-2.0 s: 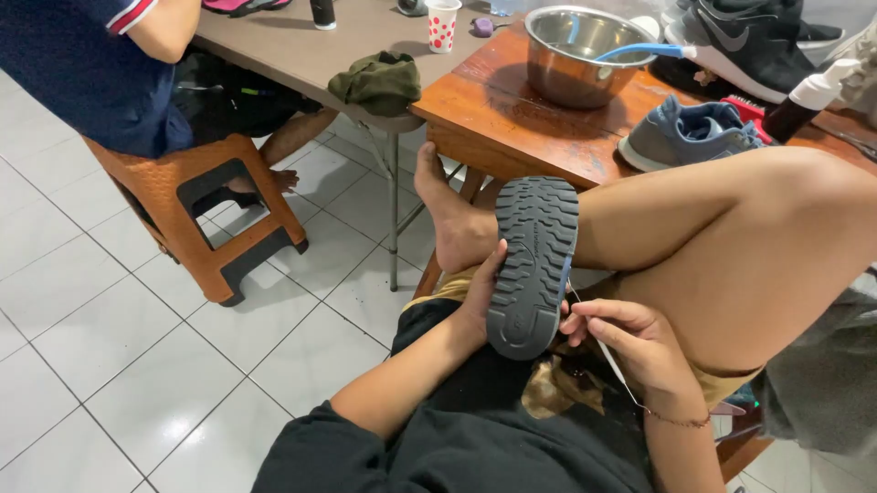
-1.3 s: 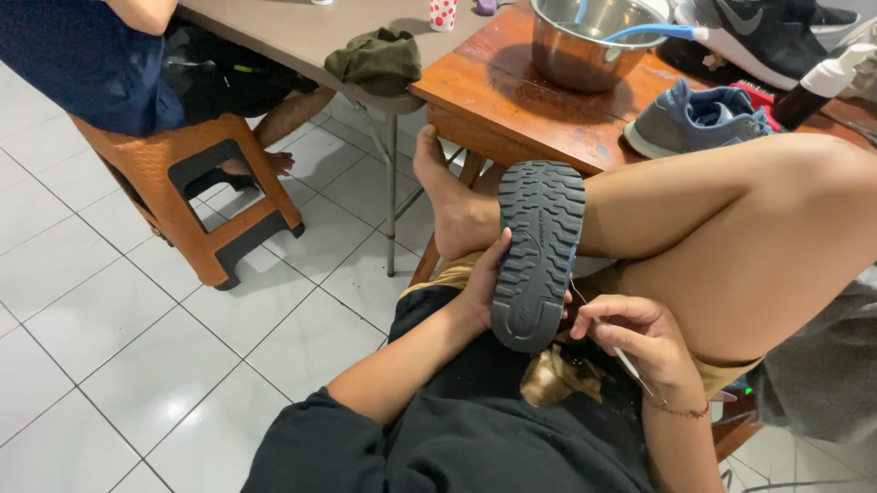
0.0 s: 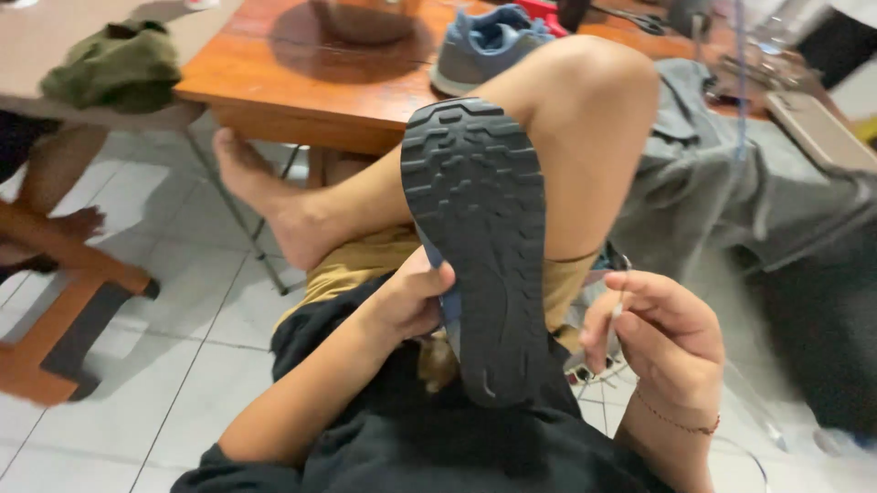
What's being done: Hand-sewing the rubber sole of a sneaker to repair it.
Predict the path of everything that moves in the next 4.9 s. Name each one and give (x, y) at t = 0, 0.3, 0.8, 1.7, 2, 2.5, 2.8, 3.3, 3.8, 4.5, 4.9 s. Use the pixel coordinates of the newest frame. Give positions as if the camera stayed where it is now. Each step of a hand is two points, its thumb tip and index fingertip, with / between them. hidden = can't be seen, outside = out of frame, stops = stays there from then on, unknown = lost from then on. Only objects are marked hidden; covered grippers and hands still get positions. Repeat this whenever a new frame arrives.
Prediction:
blue sneaker with black rubber sole: (482, 246) (635, 286) (675, 313) (548, 250) (557, 256) stops
thin metal hooked pick: (615, 318) (751, 326) (770, 349) (669, 292) (673, 278) (684, 279) (685, 277) (687, 276) (686, 276) (667, 297) (664, 297)
left hand: (450, 272)/(492, 236) (607, 288)/(639, 273) (664, 302)/(690, 280) (540, 214)/(551, 221) (564, 259)/(560, 205) (562, 261)/(557, 205) (564, 261)/(559, 208) (563, 262)/(560, 207) (564, 263)/(557, 209) (563, 250)/(556, 211) (562, 252)/(556, 211)
right hand: (623, 323)/(609, 279) (727, 347)/(724, 304) (713, 342)/(736, 330) (647, 285)/(653, 278) (655, 267)/(652, 264) (652, 266)/(644, 263) (653, 265)/(643, 263) (657, 260)/(647, 259) (656, 261)/(648, 258) (625, 289)/(606, 301) (622, 290)/(605, 301)

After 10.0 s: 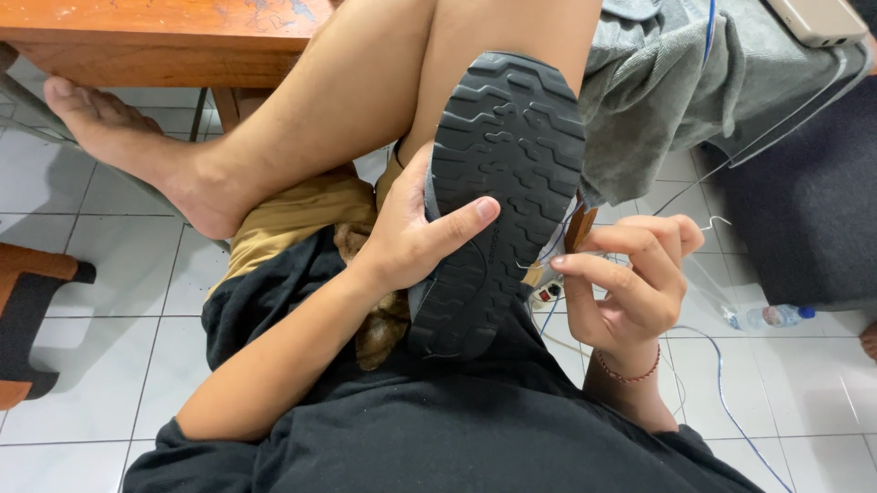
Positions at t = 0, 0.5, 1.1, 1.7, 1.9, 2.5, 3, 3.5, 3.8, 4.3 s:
blue sneaker with black rubber sole: (496, 208) (496, 207) (495, 205) (458, 292) stops
thin metal hooked pick: (623, 245) (624, 246) (655, 256) (590, 276) (591, 278) (588, 281) stops
left hand: (490, 203)/(487, 153) (489, 202)/(486, 153) (486, 196)/(486, 154) (436, 206)/(458, 203) (437, 209)/(460, 212) (435, 215)/(457, 225) (436, 215)/(456, 224) (433, 212)/(458, 215) stops
right hand: (571, 241)/(557, 264) (575, 239)/(554, 261) (604, 268)/(592, 266) (587, 264)/(525, 305) (587, 271)/(523, 303) (575, 276)/(518, 306) (567, 272)/(515, 309) (550, 267)/(511, 308) (555, 267)/(516, 308) (556, 274)/(515, 311)

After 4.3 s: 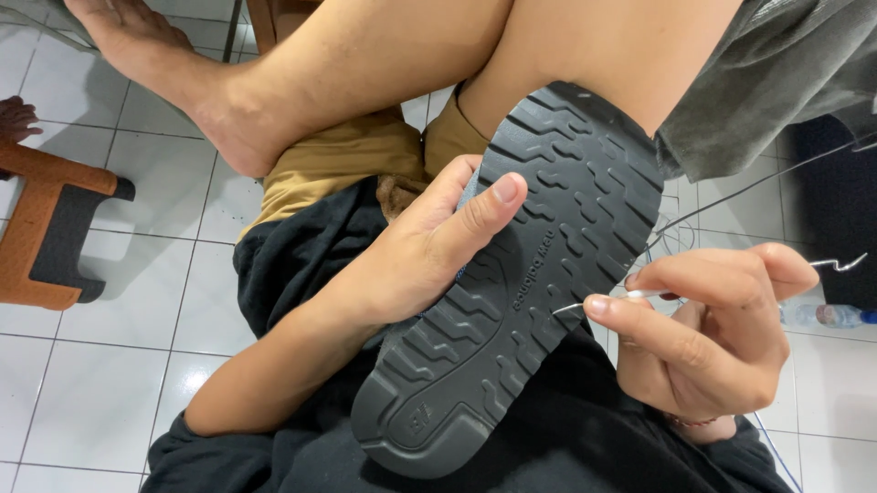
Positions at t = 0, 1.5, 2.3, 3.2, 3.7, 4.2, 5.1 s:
thin metal hooked pick: (688, 286) (690, 289) (687, 290) (688, 289) (689, 292) (698, 331) (678, 302)
left hand: (513, 175)/(531, 181) (513, 179)/(528, 181) (515, 176)/(529, 187) (515, 178)/(529, 190) (513, 180)/(528, 190) stops
right hand: (652, 271)/(590, 308) (653, 270)/(586, 309) (650, 269)/(591, 306) (650, 270)/(589, 307) (646, 273)/(588, 308) (688, 319)/(589, 322) (647, 279)/(599, 312)

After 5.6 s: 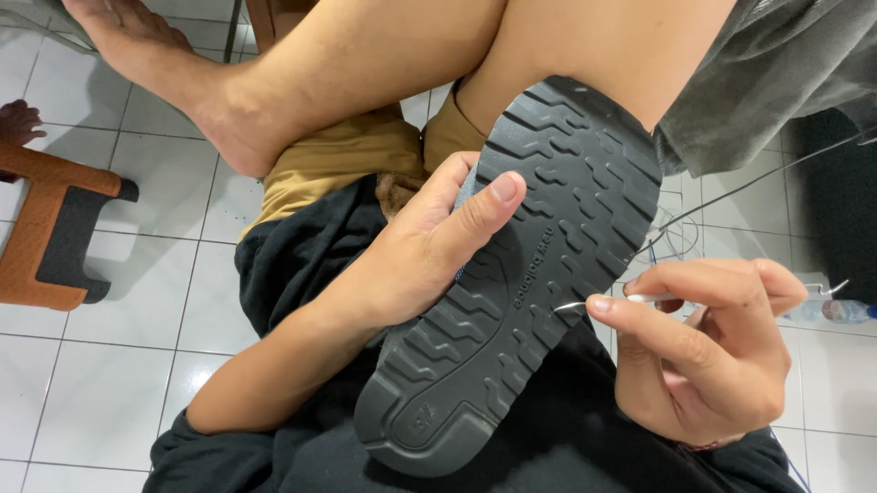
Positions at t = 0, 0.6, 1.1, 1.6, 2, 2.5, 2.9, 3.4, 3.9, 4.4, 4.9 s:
thin metal hooked pick: (681, 296) (681, 295) (691, 306) (685, 302) (684, 288) (695, 290) (702, 297) (702, 297) (701, 297) (698, 296) (711, 322)
left hand: (511, 176)/(520, 190) (509, 175)/(519, 188) (511, 177)/(517, 192) (513, 182)/(522, 187) (512, 180)/(520, 190) (543, 267)/(520, 185) (534, 271)/(518, 185) stops
right hand: (642, 271)/(600, 304) (637, 270)/(597, 306) (644, 280)/(598, 305) (643, 277)/(596, 308) (629, 284)/(613, 314) (599, 312)/(607, 315) (590, 312)/(601, 305) (588, 314)/(602, 306) (584, 311)/(602, 306) (584, 312)/(596, 307) (584, 306)/(604, 321)

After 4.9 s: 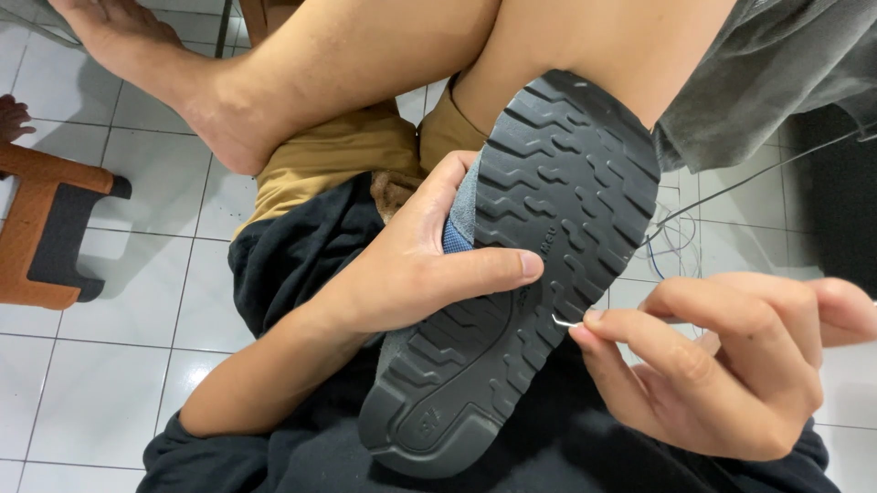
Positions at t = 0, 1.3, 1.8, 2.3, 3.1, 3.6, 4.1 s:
thin metal hooked pick: (713, 319) (709, 323) (710, 322) (710, 338) (711, 320) (711, 317) (715, 312)
right hand: (584, 303)/(604, 319) (590, 313)/(605, 323) (584, 309)/(608, 317) (588, 320)/(610, 322) (593, 319)/(610, 321) (592, 320)/(608, 317) (607, 315)/(621, 317)

